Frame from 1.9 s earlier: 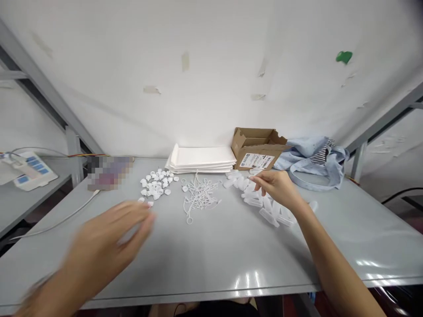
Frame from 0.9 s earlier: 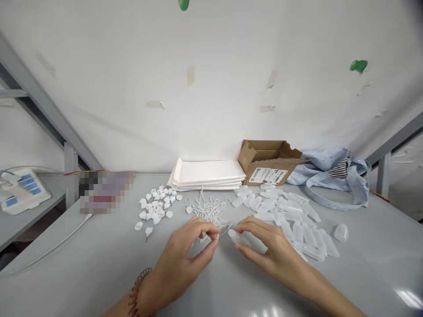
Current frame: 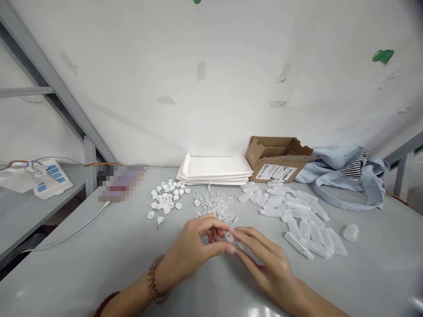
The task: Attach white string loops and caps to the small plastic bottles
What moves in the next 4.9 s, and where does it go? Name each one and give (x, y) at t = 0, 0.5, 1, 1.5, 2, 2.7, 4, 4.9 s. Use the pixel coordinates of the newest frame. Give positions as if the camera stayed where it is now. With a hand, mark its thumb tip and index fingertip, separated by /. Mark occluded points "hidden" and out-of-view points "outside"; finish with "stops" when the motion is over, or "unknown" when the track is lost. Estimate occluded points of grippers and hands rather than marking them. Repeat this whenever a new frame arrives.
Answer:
small translucent plastic bottle: (234, 241) (237, 234) (236, 244) (227, 260) (231, 255) (233, 284) (147, 254) (150, 238)
white string loop: (226, 236) (219, 228) (221, 235) (217, 241) (211, 243) (221, 268) (171, 239) (168, 227)
small white bottle cap: (160, 220) (170, 212) (171, 216) (174, 222) hidden hidden hidden hidden
left hand: (227, 245)/(225, 234) (164, 216)/(160, 219) (214, 223)/(218, 228) (229, 241)/(229, 242) (184, 224)/(176, 236) (228, 283)/(232, 243) (143, 262)/(159, 245) (153, 246)/(164, 218)
right hand: (237, 250)/(227, 232) (243, 229)/(233, 220) (240, 236)/(229, 227) (227, 257)/(227, 245) (231, 245)/(228, 240) (233, 260)/(218, 247) (238, 227)/(233, 229) (240, 227)/(236, 228)

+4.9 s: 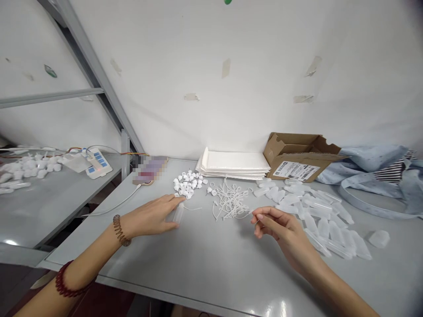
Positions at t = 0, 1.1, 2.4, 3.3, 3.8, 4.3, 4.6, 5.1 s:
small translucent plastic bottle: hidden hidden (273, 195) (247, 209) (247, 212) (248, 211) (248, 213) (246, 219)
white string loop: hidden (225, 207) (236, 203) (235, 201) (234, 199) (239, 207) (239, 208) (234, 215)
left hand: (179, 223)/(186, 202) (222, 210)/(223, 210) (235, 201)/(236, 197) (232, 199)/(234, 194) (229, 199)/(232, 196) (233, 210)/(242, 208) (238, 213)/(241, 208) (245, 223)/(236, 219)
right hand: (258, 214)/(253, 216) (281, 203)/(278, 205) (267, 192)/(259, 184) (253, 215)/(250, 208) (253, 216)/(251, 212) (254, 215)/(253, 211) (253, 220)/(255, 213) (249, 223)/(246, 217)

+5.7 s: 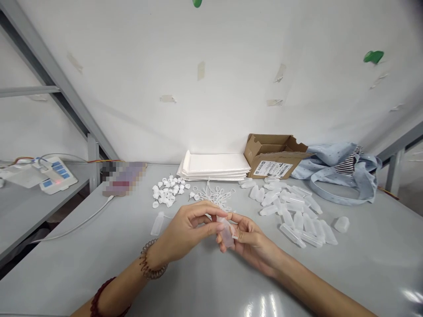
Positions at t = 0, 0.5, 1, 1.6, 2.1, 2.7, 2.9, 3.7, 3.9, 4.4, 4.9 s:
small translucent plastic bottle: (226, 232) (224, 232) (223, 231) (230, 237) (236, 231) (198, 251) (168, 244) (157, 229) (157, 227) (160, 226) hidden
white string loop: (229, 221) (228, 221) (224, 215) (243, 220) (245, 217) (208, 241) (178, 245) (174, 219) (174, 218) (168, 226) hidden
left hand: (223, 227)/(230, 219) (221, 220)/(223, 217) (222, 221)/(224, 219) (224, 227)/(227, 222) (232, 233)/(235, 218) (191, 257)/(207, 231) (171, 257)/(182, 229) (162, 237)/(172, 218) (162, 235)/(173, 215) (164, 237)/(173, 211) (195, 199)/(200, 200)
right hand: (230, 230)/(221, 223) (227, 229)/(222, 222) (223, 236)/(226, 216) (234, 216)/(233, 226) (237, 213)/(234, 224) (212, 238)/(216, 248) (197, 235)/(200, 244) (183, 218)/(182, 223) (181, 221)/(182, 226) (230, 195)/(229, 199) (274, 189)/(273, 192)

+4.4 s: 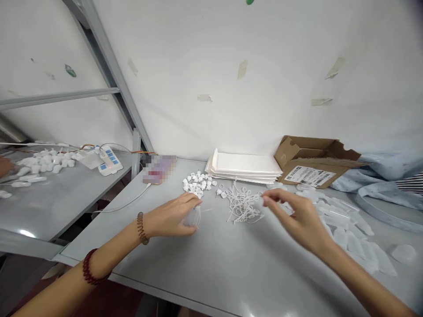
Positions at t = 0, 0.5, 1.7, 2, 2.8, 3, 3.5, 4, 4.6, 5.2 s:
small translucent plastic bottle: hidden hidden hidden (298, 215) (284, 215) (276, 221) (277, 220) (280, 223) (276, 224) (270, 225)
white string loop: hidden hidden hidden hidden (259, 206) (260, 215) (264, 212) (262, 232) (264, 236) (284, 221)
left hand: (196, 227)/(203, 205) (224, 196)/(228, 198) (239, 202)/(237, 206) (263, 215)/(263, 221) (262, 195)/(264, 205) (268, 204)/(267, 214) (269, 212)/(265, 208) (272, 216)/(270, 214) (273, 217)/(272, 227) (265, 206)/(263, 222)
right hand: (266, 198)/(263, 202) (313, 198)/(310, 201) (297, 216)/(288, 214) (300, 220)/(287, 212) (285, 217)/(280, 209) (277, 225)/(271, 214) (279, 225)/(273, 214) (279, 228)/(274, 216) (277, 228)/(269, 215) (272, 222)/(261, 217)

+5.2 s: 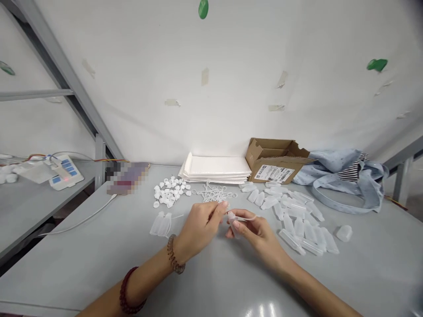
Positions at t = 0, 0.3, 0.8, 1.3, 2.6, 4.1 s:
small translucent plastic bottle: (233, 224) (237, 226) (235, 233) (217, 230) (165, 228) (172, 225)
white string loop: (245, 218) (248, 210) (251, 217) (233, 219) (175, 220) hidden
left hand: (228, 206)/(228, 222) (241, 238)/(245, 211) (231, 241)/(244, 224) (216, 240)/(227, 219) (166, 240)/(180, 215) (221, 206)/(226, 208)
right hand: (234, 221)/(227, 217) (238, 219)/(231, 216) (237, 216)/(232, 223) (225, 218)/(219, 222) (189, 221)/(190, 224) (266, 206)/(261, 201)

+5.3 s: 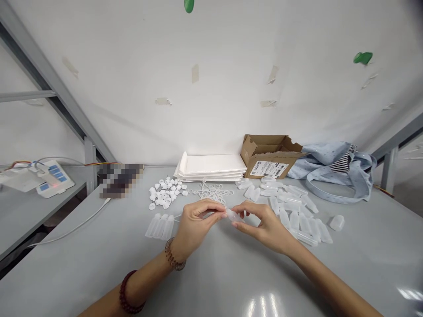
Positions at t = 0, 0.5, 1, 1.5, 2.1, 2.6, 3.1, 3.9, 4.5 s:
small translucent plastic bottle: (234, 217) (233, 218) (231, 220) (233, 220) (234, 219) (227, 225) (198, 229) (175, 231) (174, 228)
white string loop: (223, 212) (221, 214) (214, 228) (221, 240) (238, 209) (240, 212) (212, 219) (188, 225) (189, 223)
left hand: (227, 214)/(228, 212) (231, 222)/(228, 210) (227, 212)/(231, 214) (228, 217)/(226, 222) (231, 226)/(230, 205) (225, 232)/(232, 214) (196, 239)/(206, 217) (172, 241)/(181, 222) (179, 227)/(185, 210)
right hand: (233, 223)/(230, 216) (231, 225)/(227, 216) (228, 224)/(224, 220) (228, 224)/(223, 212) (233, 213)/(225, 211) (229, 219)/(227, 212) (222, 220)/(222, 226) (199, 227)/(198, 229) (248, 191)/(248, 192)

